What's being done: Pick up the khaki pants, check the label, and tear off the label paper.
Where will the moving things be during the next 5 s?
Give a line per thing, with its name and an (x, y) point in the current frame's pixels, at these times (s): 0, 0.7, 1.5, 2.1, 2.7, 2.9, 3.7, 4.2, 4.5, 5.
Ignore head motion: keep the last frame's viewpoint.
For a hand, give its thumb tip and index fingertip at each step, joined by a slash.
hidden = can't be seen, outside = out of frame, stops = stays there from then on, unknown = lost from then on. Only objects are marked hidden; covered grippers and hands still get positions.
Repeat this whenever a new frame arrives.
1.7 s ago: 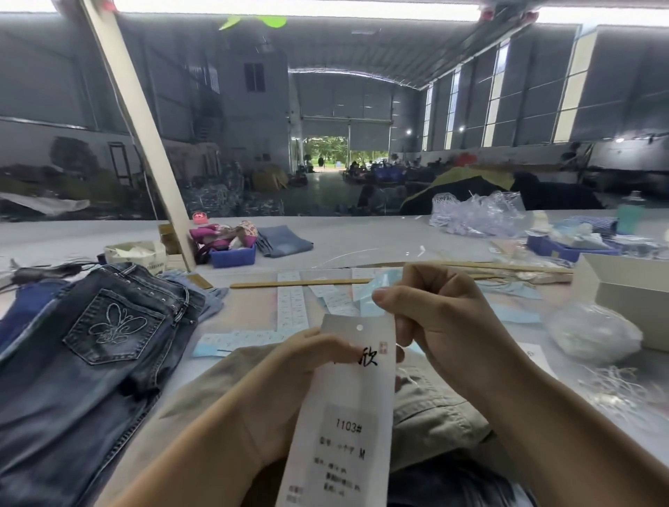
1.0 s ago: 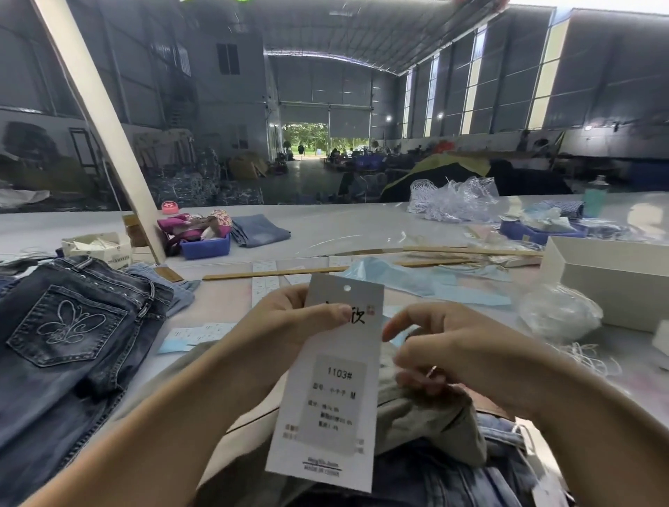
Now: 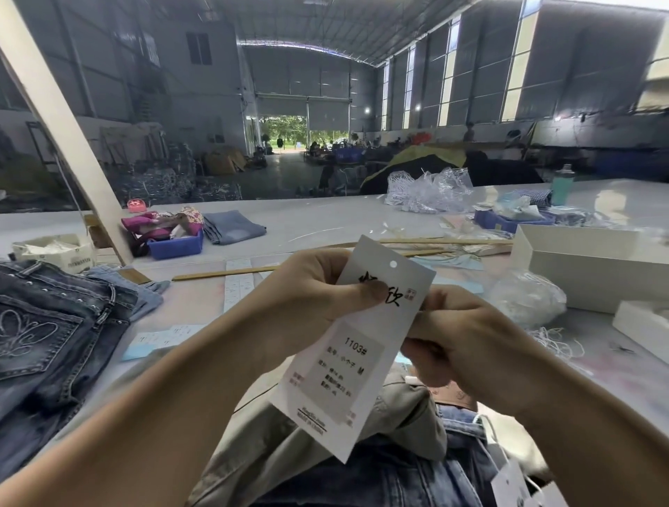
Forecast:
white paper hang tag: (353, 347) (369, 417) (378, 439) (375, 444) (380, 446) (379, 443) (389, 445) (389, 445) (388, 445) (438, 458)
white tag string: hidden (451, 310) (422, 379) (420, 370) (418, 362) (417, 359) (418, 360) (416, 359) (415, 361) (409, 358)
khaki pants: (256, 444) (212, 397) stops
left hand: (385, 290)/(399, 283) (408, 348)/(415, 336) (405, 355)/(412, 361) (406, 374)/(408, 372) (412, 379)/(415, 373) (405, 377)/(415, 371) (402, 381)/(418, 373) (403, 382)/(419, 374) (403, 382)/(420, 374) (393, 363)/(410, 369)
right hand: (400, 335)/(419, 351) (451, 334)/(445, 339) (417, 383)/(410, 372) (411, 381)/(416, 382) (403, 362)/(412, 373) (416, 360)/(417, 379) (420, 367)/(422, 378) (417, 363)/(417, 368) (413, 366)/(415, 370) (407, 375)/(411, 374)

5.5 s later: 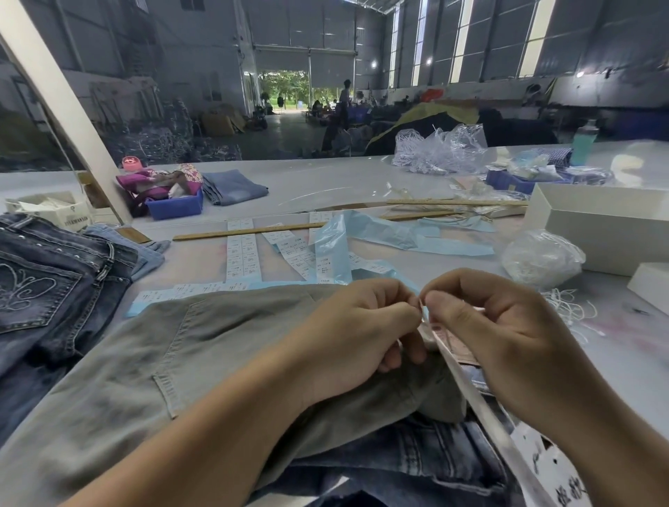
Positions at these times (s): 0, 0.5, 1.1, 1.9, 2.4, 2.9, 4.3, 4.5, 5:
white paper hang tag: (489, 420) (533, 432) (500, 456) (492, 466) (606, 465) (606, 465) (606, 465) (606, 465) (491, 437)
white tag string: (422, 307) (449, 313) hidden hidden hidden hidden hidden hidden (421, 303)
khaki pants: (209, 350) (209, 350) (300, 407) (312, 405) (319, 396) (311, 387) (206, 340) (203, 339) (212, 334)
left hand: (424, 310)/(428, 331) (432, 296)/(439, 310) (401, 307)/(392, 328) (438, 333)/(441, 341) (412, 310)/(447, 325) (435, 337)/(433, 338) (415, 317)/(426, 317) (404, 308)/(416, 318) (381, 275)/(394, 291)
right hand: (429, 299)/(415, 309) (454, 331)/(440, 341) (435, 363)/(453, 392) (433, 363)/(419, 380) (427, 328)/(451, 363) (416, 326)/(439, 350) (423, 320)/(421, 331) (416, 322)/(414, 336) (473, 332)/(433, 310)

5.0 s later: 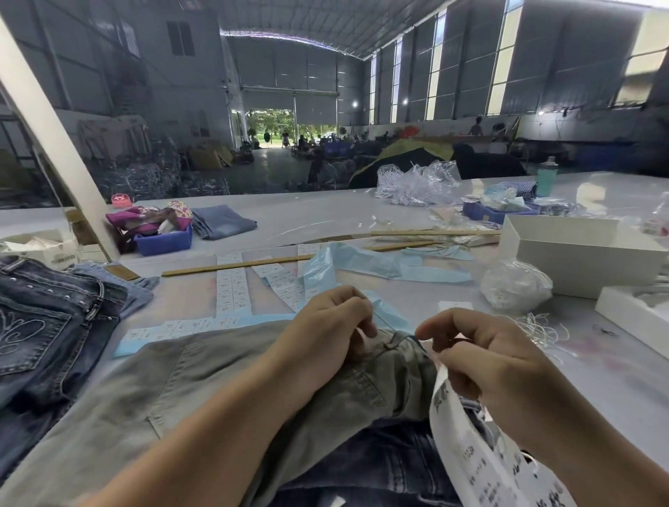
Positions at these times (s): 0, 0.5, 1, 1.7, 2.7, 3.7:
white paper hang tag: (468, 455) (440, 424) (453, 438) (436, 421) (447, 427) (448, 440)
white tag string: (401, 333) (429, 344) (456, 335) (421, 337) (459, 316) (427, 346)
left hand: (366, 309)/(378, 324) (407, 283)/(416, 301) (446, 332)/(456, 342) (403, 320)/(395, 327) (452, 311)/(447, 317) (440, 335)/(429, 339)
right hand: (447, 358)/(411, 340) (429, 343)/(434, 317) (451, 342)/(454, 326) (433, 359)/(431, 350) (506, 337)/(452, 311) (428, 347)/(433, 327)

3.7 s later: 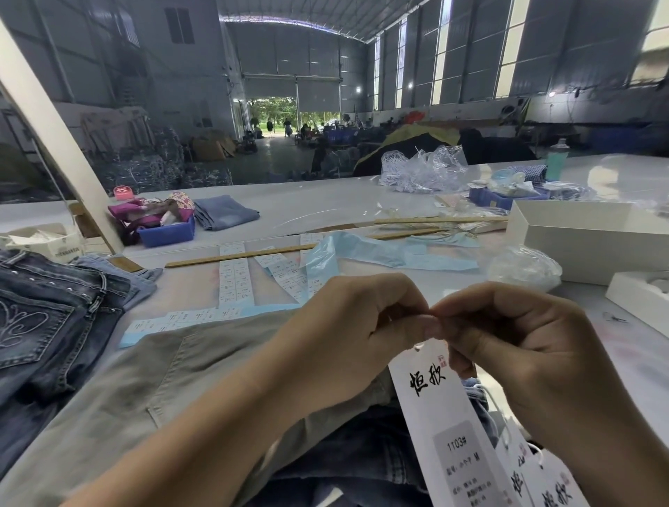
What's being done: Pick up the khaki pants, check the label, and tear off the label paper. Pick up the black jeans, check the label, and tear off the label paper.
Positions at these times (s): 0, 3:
black jeans with butterfly pocket: (47, 335) outside
left hand: (441, 325)/(429, 329) (37, 239)/(8, 215)
right hand: (428, 338)/(433, 318) (130, 283)/(165, 299)

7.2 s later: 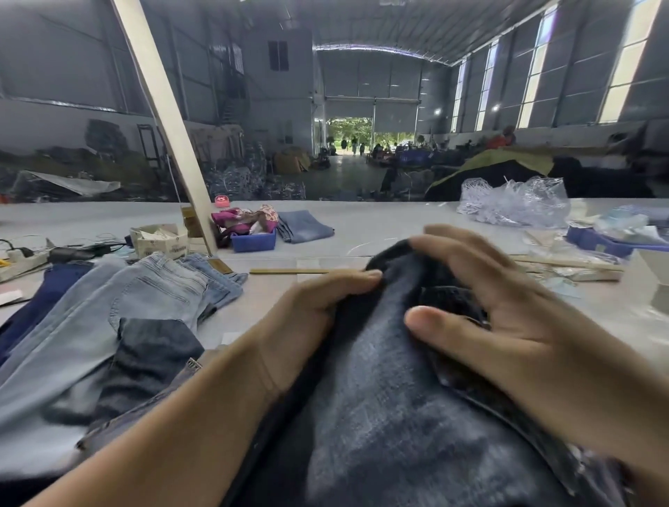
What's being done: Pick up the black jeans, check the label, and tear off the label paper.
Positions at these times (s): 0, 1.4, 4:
black jeans with butterfly pocket: (397, 402) (329, 359) hidden
left hand: (383, 287)/(412, 294) (221, 297)/(227, 306) unknown
right hand: (461, 321)/(422, 230) (390, 289)/(382, 292) unknown

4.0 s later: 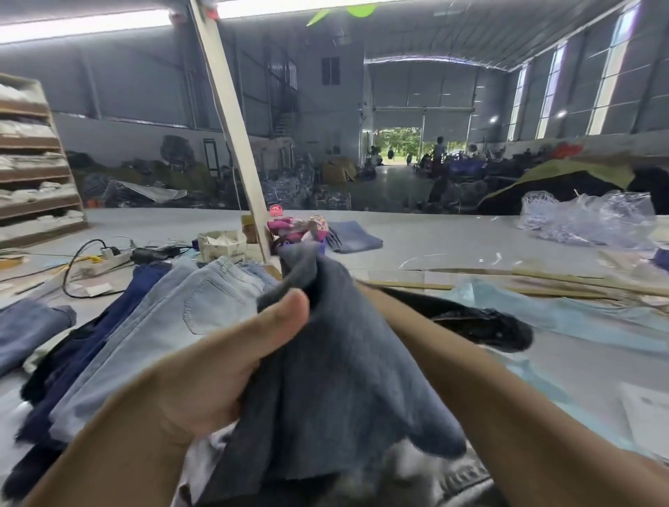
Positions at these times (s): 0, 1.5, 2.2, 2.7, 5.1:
black jeans with butterfly pocket: hidden (336, 371) (306, 395) (366, 352) (401, 374)

